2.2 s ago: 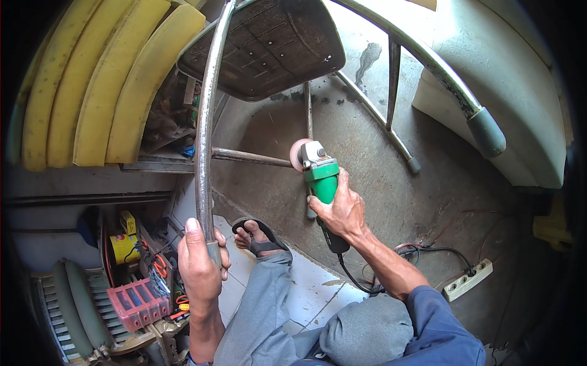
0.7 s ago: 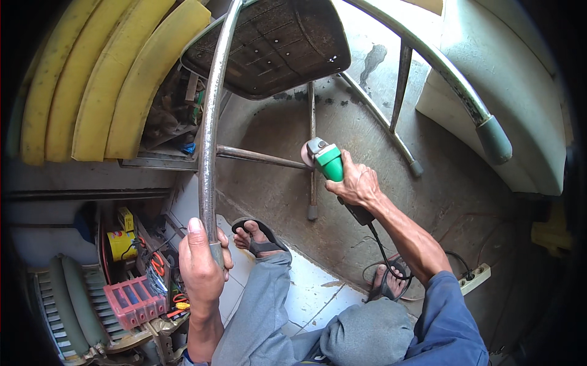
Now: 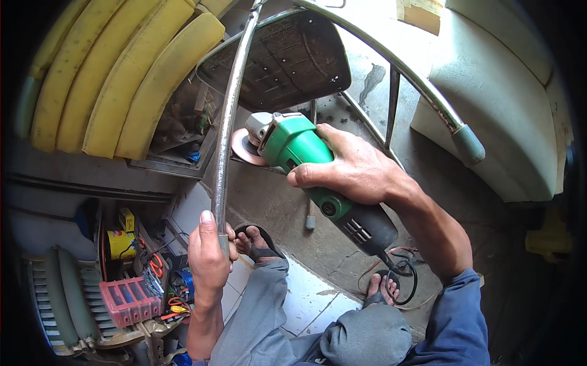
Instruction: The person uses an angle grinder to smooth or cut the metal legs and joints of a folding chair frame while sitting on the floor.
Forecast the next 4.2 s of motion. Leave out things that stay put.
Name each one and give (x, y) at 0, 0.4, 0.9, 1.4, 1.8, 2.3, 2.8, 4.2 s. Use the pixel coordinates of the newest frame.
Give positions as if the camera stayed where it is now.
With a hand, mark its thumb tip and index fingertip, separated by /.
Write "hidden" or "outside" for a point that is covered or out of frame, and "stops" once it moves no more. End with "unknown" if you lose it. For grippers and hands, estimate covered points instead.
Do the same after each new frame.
green angle grinder: (314, 174) (320, 197) (322, 211) (334, 209) (345, 215) (352, 210) (350, 207) (352, 206)
metal folding chair frame: (279, 66) (284, 67) (293, 70) (310, 68) (314, 72) stops
left hand: (199, 210)/(229, 235) (205, 212)/(237, 238) (242, 219)/(268, 241) (272, 222)/(287, 243) (271, 223)/(285, 245) unknown
right hand: (296, 177)/(322, 150) (306, 207)/(330, 174) (306, 225)/(345, 177) (314, 226)/(357, 179) (332, 221)/(363, 194) (342, 214)/(367, 200) (342, 215)/(366, 196) (344, 212)/(366, 192)

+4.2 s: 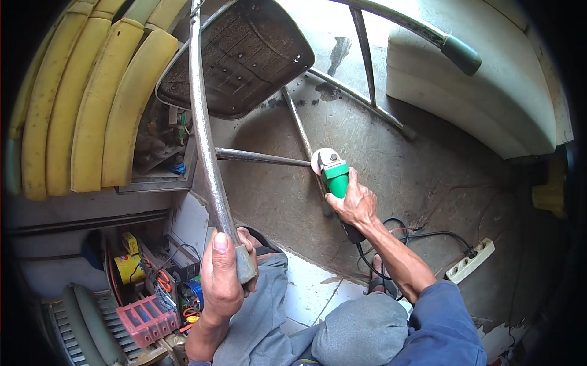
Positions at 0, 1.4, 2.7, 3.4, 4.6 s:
green angle grinder: (338, 188) (324, 195) (288, 186) (297, 189) (283, 181)
metal folding chair frame: (241, 62) (230, 78) (226, 90) (226, 93) (231, 84)
left hand: (214, 235)/(246, 247) (210, 278)/(207, 269) (183, 288)/(184, 282) (190, 290)/(189, 283) (170, 278)/(164, 277)
right hand: (331, 196)/(351, 171) (313, 206)/(324, 172) (282, 198)/(289, 169) (302, 201)/(294, 171) (274, 192)/(279, 168)

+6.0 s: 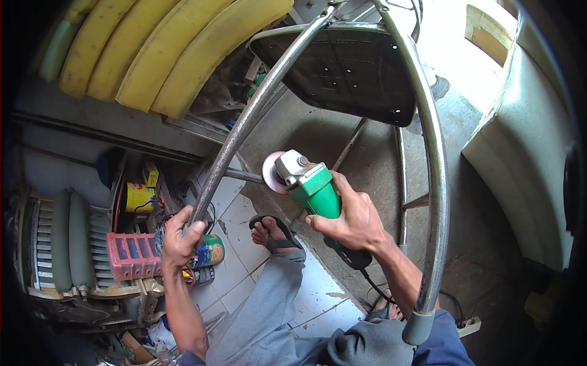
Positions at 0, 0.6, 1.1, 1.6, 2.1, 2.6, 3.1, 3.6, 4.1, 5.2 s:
green angle grinder: (323, 203) (281, 181) (292, 160) (290, 176) (277, 199) (292, 188) (283, 210) (263, 225) (229, 231) (358, 26)
metal folding chair frame: (341, 75) (332, 80) (341, 73) (341, 71) (342, 72) (344, 71) (335, 74) (268, 105) (204, 131) (240, 105)
left hand: (196, 220)/(202, 222) (171, 206)/(192, 212) (175, 206)/(193, 210) (174, 208)/(192, 214) (174, 208)/(192, 213) (176, 209)/(194, 213) (180, 205)/(201, 207) (189, 209)/(213, 206) (192, 215)/(211, 213) (193, 219)/(212, 221)
right hand: (314, 218)/(330, 175) (272, 196)/(300, 142) (278, 175)/(307, 119) (274, 186)/(307, 130) (261, 207)/(295, 156) (277, 192)/(307, 152) (269, 226)/(295, 172) (259, 243)/(279, 182) (236, 259)/(221, 189) (331, 46)/(356, 5)

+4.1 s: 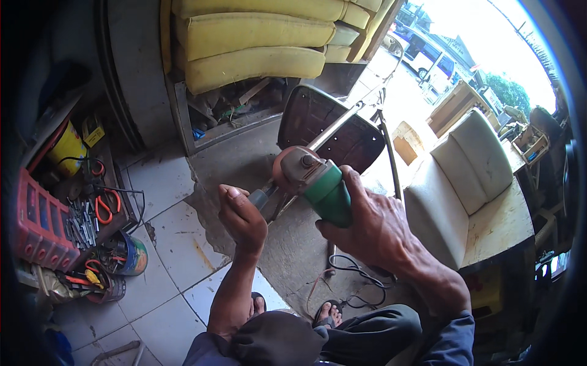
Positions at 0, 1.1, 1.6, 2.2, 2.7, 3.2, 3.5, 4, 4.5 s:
green angle grinder: (333, 199) (380, 127) (330, 173) (355, 159) (361, 163) (355, 171) (338, 193) (336, 184) (318, 174)
metal folding chair frame: (331, 131) (343, 131) (346, 129) (342, 130) (344, 132) (346, 135) (342, 134) (330, 131) (307, 126)
left hand: (232, 189)/(242, 196) (229, 194)/(237, 206) (223, 196)/(231, 207) (219, 195)/(227, 206) (217, 191)/(226, 201) (225, 193)/(234, 202) (228, 192)/(238, 200) (237, 193)/(246, 197) (242, 195)/(250, 202)
right hand: (329, 223)/(345, 169) (368, 129)/(381, 115) (336, 194)/(342, 157) (351, 171)/(368, 146) (354, 175)/(372, 150) (350, 185)/(366, 154) (335, 215)/(349, 165) (335, 213)/(342, 155) (327, 196)/(332, 153)

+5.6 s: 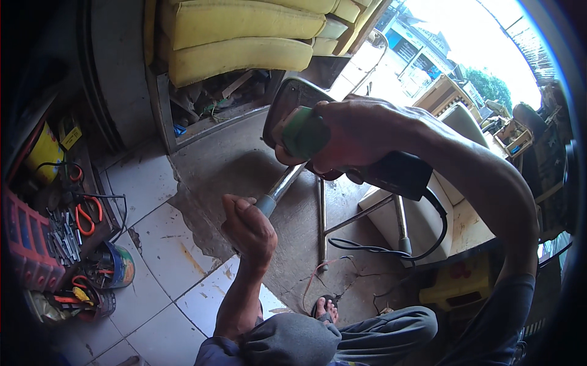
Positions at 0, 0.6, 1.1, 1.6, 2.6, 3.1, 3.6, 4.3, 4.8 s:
green angle grinder: (344, 151) (352, 153) (378, 125) (359, 153) (348, 158) (342, 155) (340, 143) (306, 153) (323, 149)
metal folding chair frame: (316, 122) (318, 125) (324, 132) (334, 130) (342, 128) (344, 128) (345, 128) (329, 129) (332, 130)
left hand: (239, 200)/(248, 204) (239, 199)/(248, 204) (241, 196)/(248, 200) (231, 198)/(239, 204) (222, 200)/(228, 207) (214, 195)/(220, 203) (210, 191)/(213, 200) (179, 179)/(183, 191) (202, 194)/(199, 207)
right hand: (319, 171)/(330, 141) (339, 169)/(339, 131) (367, 129)/(373, 112) (353, 160)/(361, 131) (346, 151)/(360, 144) (342, 142)/(349, 153) (347, 131)/(342, 142) (316, 146)/(301, 152) (333, 137)/(320, 141)

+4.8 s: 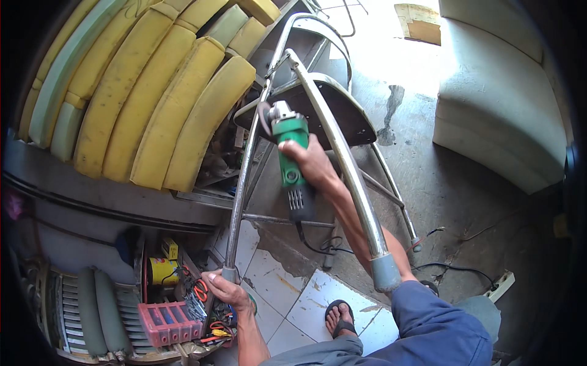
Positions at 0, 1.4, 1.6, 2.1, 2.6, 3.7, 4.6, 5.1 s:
green angle grinder: (293, 160) (298, 174) (298, 151) (303, 199) (303, 233) (290, 290) (294, 275) (299, 304)
metal folding chair frame: (307, 114) (308, 113) (304, 113) (303, 117) (306, 117) (303, 122) (296, 129) (295, 130)
left hand: (208, 276)/(220, 277) (215, 276)/(226, 278) (217, 279)/(227, 282) (217, 279)/(228, 283) (216, 276)/(227, 279) (217, 270)/(227, 274) stops
right hand: (282, 148)/(292, 148) (291, 161)/(293, 162) (294, 133)/(288, 144) (298, 187)/(293, 187) (291, 243)/(305, 218) (280, 300)/(292, 269) (288, 271)/(283, 258) (291, 306)/(292, 282)

